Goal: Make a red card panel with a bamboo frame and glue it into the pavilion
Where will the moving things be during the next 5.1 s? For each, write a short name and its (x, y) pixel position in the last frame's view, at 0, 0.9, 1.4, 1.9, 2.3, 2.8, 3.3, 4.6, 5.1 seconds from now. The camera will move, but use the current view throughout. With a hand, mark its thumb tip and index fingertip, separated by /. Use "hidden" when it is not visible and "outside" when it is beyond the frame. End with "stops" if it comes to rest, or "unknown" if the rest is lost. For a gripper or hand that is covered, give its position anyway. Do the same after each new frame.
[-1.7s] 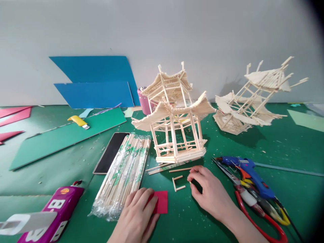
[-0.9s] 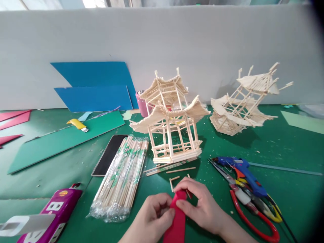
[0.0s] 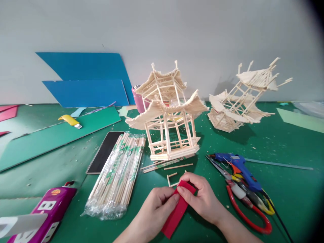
red card strip: (178, 209) (176, 200) (171, 206) (174, 221) (177, 222) (182, 225) (180, 211) (182, 197) (179, 196)
blue hot glue gun: (238, 166) (238, 166) (238, 166) (244, 166) (250, 159) stops
left hand: (182, 194)/(178, 212) (172, 203)/(183, 191) (172, 206)/(182, 197) (179, 209)/(182, 220) (182, 211)/(178, 233) (186, 213)/(185, 234) (179, 193)/(180, 199) (165, 181)/(170, 175) (163, 179)/(168, 178)
right hand: (179, 187)/(180, 193) (212, 179)/(207, 172) (245, 197)/(240, 182) (248, 175)/(252, 167) (250, 167)/(260, 166) (248, 200)/(243, 182) (244, 198)/(242, 181) (185, 190)/(178, 190) (183, 191)/(177, 188)

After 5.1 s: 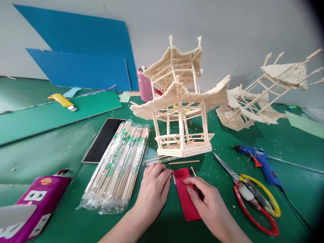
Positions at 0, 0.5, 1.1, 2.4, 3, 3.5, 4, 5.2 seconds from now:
right hand: (190, 188)/(183, 185) (191, 188)/(183, 186) (191, 188)/(183, 184) (190, 188)/(182, 185) (190, 187)/(182, 185) (190, 187)/(182, 185) (190, 187)/(182, 185) (191, 186)/(185, 174)

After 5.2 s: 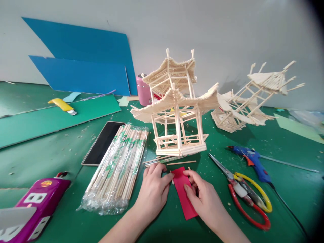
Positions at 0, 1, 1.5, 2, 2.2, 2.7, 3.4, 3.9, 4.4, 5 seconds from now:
red card strip: (185, 193) (188, 205) (196, 222) (187, 219) (191, 217) (189, 216) (190, 198) (188, 193) stops
scissors with red and yellow handles: (237, 186) (237, 186) (237, 186) (241, 193) (234, 197) (206, 198) (217, 194) (218, 194) (220, 201) (218, 192)
left hand: (167, 179)/(175, 178) (185, 184)/(183, 194) (202, 211)/(196, 210) (188, 202)/(184, 208) (191, 198)/(189, 200) (191, 203)/(186, 204) (189, 187)/(188, 202) (186, 183)/(189, 196) (181, 185)/(188, 197) (180, 186)/(187, 198)
right hand: (188, 185)/(182, 174) (191, 193)/(191, 173) (250, 201)/(245, 183) (252, 205)/(244, 188) (235, 209)/(229, 191) (195, 202)/(199, 188) (208, 198)/(212, 184) (209, 200)/(213, 185) (215, 206)/(217, 191) (222, 198)/(218, 180)

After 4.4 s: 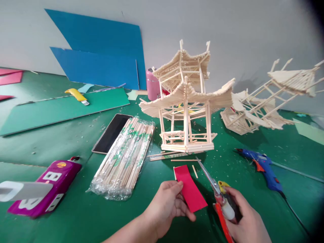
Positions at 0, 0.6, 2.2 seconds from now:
scissors with red and yellow handles: (223, 202) (221, 193) (222, 191)
right hand: (217, 207)/(220, 192) (225, 199)/(222, 181) (230, 196)/(220, 178)

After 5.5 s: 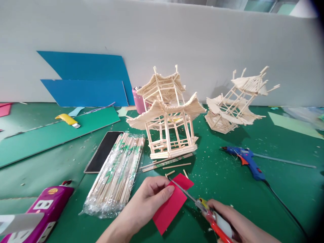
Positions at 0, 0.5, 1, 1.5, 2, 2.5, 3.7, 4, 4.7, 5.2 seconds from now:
red card strip: (173, 203) (171, 210) (158, 209) (154, 213) (150, 217) stops
small red card rectangle: hidden (182, 179) (185, 178) (185, 178) (186, 173) (173, 177) (173, 178) (173, 178) (170, 180) (177, 172)
scissors with red and yellow handles: (214, 218) (213, 217) (219, 186) (222, 184) stops
left hand: (177, 186)/(173, 202) (179, 187)/(176, 204) (159, 194)/(159, 205) (170, 187)/(168, 179) (170, 182)/(172, 172) (169, 183)/(170, 169) (169, 182)/(174, 177) (169, 183)/(173, 177) (171, 180)/(173, 190) (168, 183)/(169, 167)
right hand: outside/(204, 205) (210, 236)/(201, 218) (221, 194)/(220, 181) (197, 180)/(200, 181) (191, 172)/(192, 181) (179, 175)/(180, 182) (180, 175)/(182, 182) (180, 175)/(181, 181) (173, 177)/(172, 173) (182, 170)/(178, 172)

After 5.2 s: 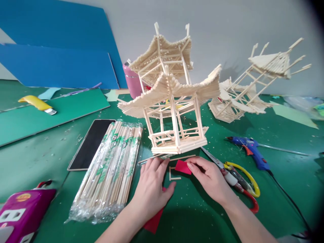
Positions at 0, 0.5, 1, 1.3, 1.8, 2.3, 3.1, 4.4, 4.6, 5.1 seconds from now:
small red card rectangle: (184, 167) (179, 173) stops
left hand: (172, 179)/(172, 161) (173, 177)/(173, 166) (172, 178)/(173, 164) (173, 178)/(173, 161) (174, 178)/(173, 162) (173, 178)/(175, 168) (174, 178)/(178, 175) (174, 177)/(177, 176) (174, 177)/(177, 175) (173, 176)/(178, 173)
right hand: (189, 164)/(183, 167) (184, 168)/(181, 171) (184, 167)/(180, 171) (184, 167)/(180, 170) (184, 167)/(180, 171) (183, 167)/(180, 170) (182, 167)/(179, 163) (188, 161)/(182, 159) (189, 160)/(184, 159) (220, 174)/(216, 167)

